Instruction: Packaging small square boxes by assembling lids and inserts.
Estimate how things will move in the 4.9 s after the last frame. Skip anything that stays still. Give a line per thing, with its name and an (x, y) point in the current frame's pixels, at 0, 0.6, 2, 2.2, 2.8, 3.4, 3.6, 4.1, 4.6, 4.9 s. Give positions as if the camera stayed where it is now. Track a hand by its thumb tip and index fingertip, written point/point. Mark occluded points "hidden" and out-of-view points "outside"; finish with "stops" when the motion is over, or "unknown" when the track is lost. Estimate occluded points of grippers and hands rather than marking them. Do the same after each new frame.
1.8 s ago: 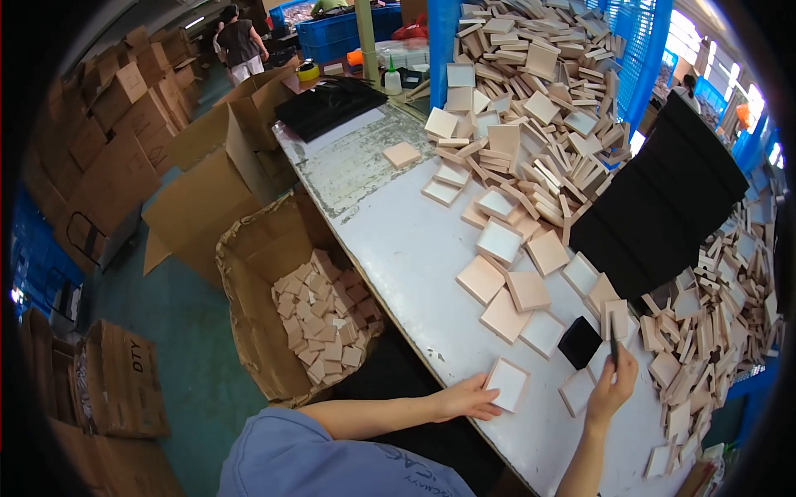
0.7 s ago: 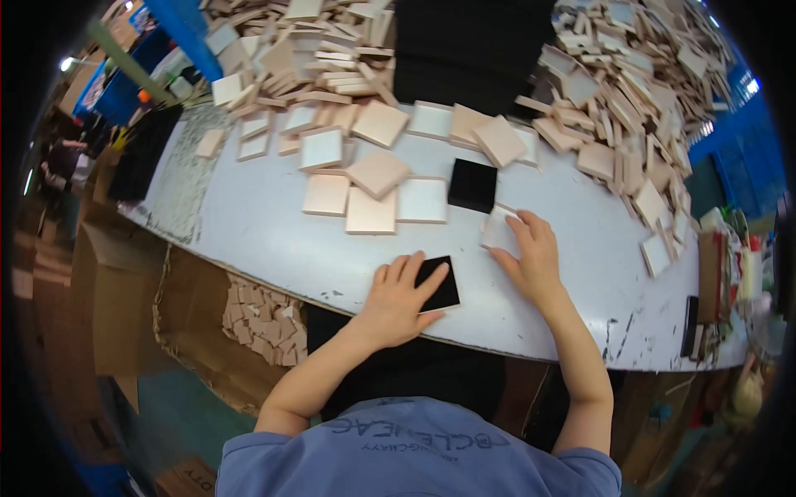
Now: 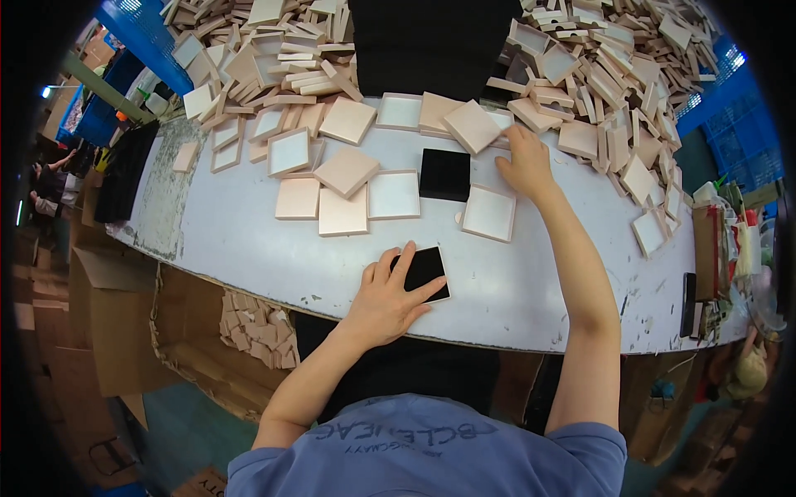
pink square box lid: (471, 127) (528, 230) (424, 286) (424, 286) hidden hidden hidden hidden hidden hidden
pink square box lid: (500, 125) (502, 170) (502, 170) (502, 170) (502, 170) (500, 165) (498, 161) (423, 280) stops
pink square box base: (393, 195) (393, 195) (395, 199) (420, 239) (428, 291) (432, 284) (425, 284) hidden hidden hidden
black square foam insert: (445, 173) (445, 173) (436, 177) (444, 173) (442, 255) (433, 282) (426, 283) hidden hidden hidden
left hand: (425, 308)/(439, 279) (412, 308)/(417, 273) (387, 227)/(382, 215) (404, 276)/(397, 269) (429, 317)/(414, 276) (423, 315)/(424, 267) (420, 316)/(416, 263) (420, 317)/(391, 244) (416, 314)/(425, 267) (415, 319)/(423, 264)
right hand: (497, 153)/(503, 147) (545, 217)/(553, 204) (445, 212)/(448, 176) (444, 194)/(445, 179) (457, 286)/(452, 276) (493, 189)/(502, 176) (509, 191)/(515, 185) (434, 258)/(442, 250) (428, 320)/(433, 257) (432, 319)/(433, 259)

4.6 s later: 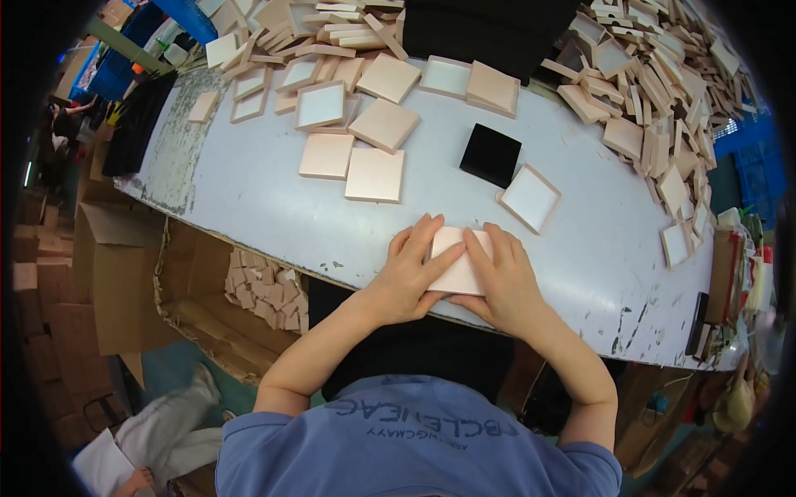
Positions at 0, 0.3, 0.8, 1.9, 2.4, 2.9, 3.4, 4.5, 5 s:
pink square box base: (374, 175) (374, 175) (389, 166) (463, 261) (466, 268) (465, 261) (464, 260) hidden hidden
black square foam insert: (490, 155) (490, 155) (489, 152) (466, 260) (466, 266) (466, 259) (464, 259) hidden hidden
pink square box lid: hidden hidden hidden hidden hidden (541, 193) (543, 194) (454, 269) (465, 252)
pink square box lid: hidden hidden hidden (584, 106) (576, 106) (571, 168) stops
left hand: (443, 291)/(462, 244) (442, 296)/(459, 240) (403, 200)/(403, 150) (456, 293)/(442, 204) (454, 302)/(477, 274) (452, 300)/(475, 282) (452, 297)/(447, 254) (450, 295)/(452, 234) (455, 295)/(440, 227)
right hand: (456, 299)/(472, 235) (459, 299)/(472, 236) (492, 177)/(497, 163) (480, 297)/(480, 291) (589, 128)/(591, 108) (544, 210)/(556, 189) (532, 227)/(561, 182) (456, 300)/(457, 239) (471, 289)/(468, 231)

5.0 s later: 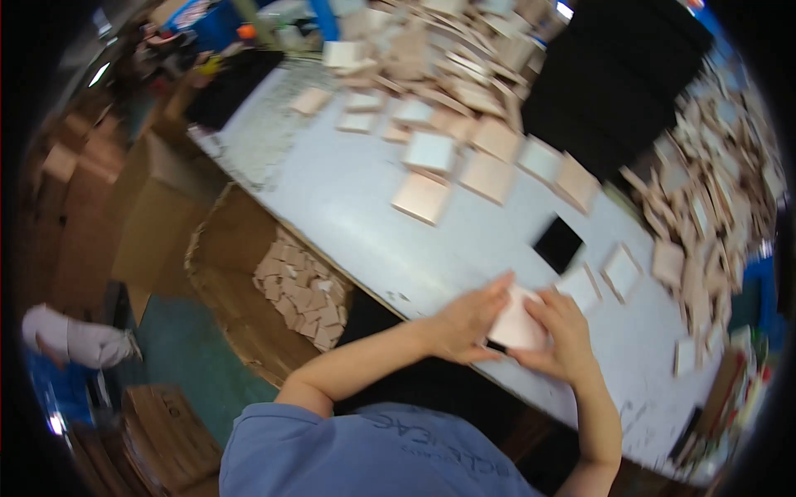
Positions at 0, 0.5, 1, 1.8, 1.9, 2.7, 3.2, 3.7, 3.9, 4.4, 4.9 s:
pink square box lid: (621, 272) (621, 272) (621, 272) (621, 272) (621, 272) (625, 275) (570, 305) (508, 327) (507, 327) (515, 329) hidden
pink square box base: (430, 152) (430, 152) (446, 152) (535, 344) (535, 343) (525, 333) (522, 330) hidden hidden hidden hidden
black square foam insert: (557, 245) (557, 245) (557, 245) (625, 242) (609, 262) (521, 330) (516, 330) hidden hidden hidden hidden
pink square box base: hidden hidden hidden (447, 163) (447, 163) (447, 163) (447, 163) (447, 163) (447, 163) (441, 162) (535, 327)
left hand: (496, 356)/(512, 295) (496, 358)/(529, 308) (468, 180)/(450, 143) (512, 364)/(542, 339) (514, 364)/(544, 332) (495, 358)/(529, 325) (494, 357)/(521, 303) (496, 363)/(529, 304) (493, 365)/(528, 310) (447, 185)/(435, 174) (492, 353)/(495, 343)
right hand: (514, 354)/(530, 305) (511, 362)/(524, 312) (564, 266)/(575, 235) (626, 270)/(629, 257) (612, 302)/(616, 289) (608, 302)/(621, 291) (614, 298)/(604, 304) (509, 345)/(545, 297) (503, 345)/(542, 296) (549, 268)/(564, 257) (553, 269)/(562, 267)

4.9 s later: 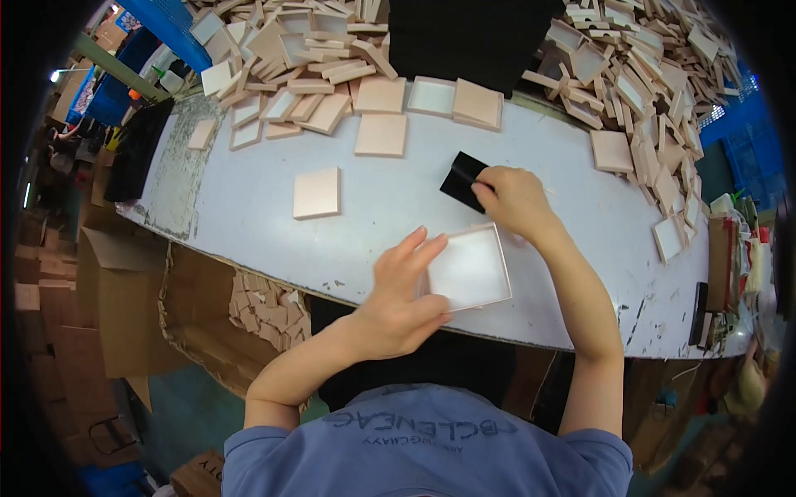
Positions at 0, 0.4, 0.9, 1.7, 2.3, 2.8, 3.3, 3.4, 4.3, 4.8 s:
pink square box base: (469, 267) (458, 287) (472, 277) (467, 297) hidden hidden hidden hidden hidden hidden
black square foam insert: (466, 181) (477, 266) (471, 276) (462, 298) hidden hidden hidden hidden hidden hidden
pink square box lid: (611, 150) (611, 150) (612, 150) (474, 258) (468, 277) (467, 270) (467, 270) hidden hidden hidden
pink square box base: (316, 193) (316, 193) (316, 193) (316, 193) (316, 193) (353, 212) (403, 240) (460, 270) (454, 265) (458, 262)
black square foam insert: hidden (462, 187) (462, 187) (462, 187) (462, 187) (449, 186) (446, 172) (457, 154) (459, 265) (462, 261)
left hand: (437, 309)/(433, 299) (462, 316)/(443, 250) (461, 315)/(470, 269) (460, 310)/(448, 236) (453, 318)/(454, 240) (321, 221)/(318, 169) (397, 301)/(379, 202) (443, 316)/(431, 227) (443, 300)/(451, 256) (444, 297)/(459, 282)
right hand: (477, 197)/(487, 191) (500, 299)/(500, 290) (576, 170)/(588, 150) (494, 293)/(479, 235) (481, 313)/(474, 260) (456, 210)/(452, 196) (455, 192)/(457, 190) (473, 181)/(472, 180) (615, 239)/(620, 228) (634, 233)/(634, 228)

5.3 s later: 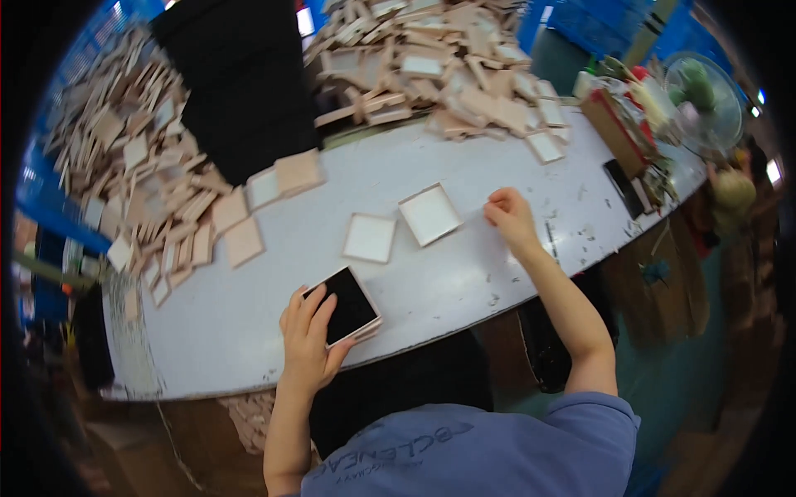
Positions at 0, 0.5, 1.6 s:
pink square box lid: (430, 215) (397, 214) (313, 313)
left hand: (352, 339)/(331, 299) (353, 344)/(319, 308) (344, 353)/(308, 303)
right hand: (477, 209)/(481, 201) (404, 213)/(405, 212) (316, 318)/(309, 266)

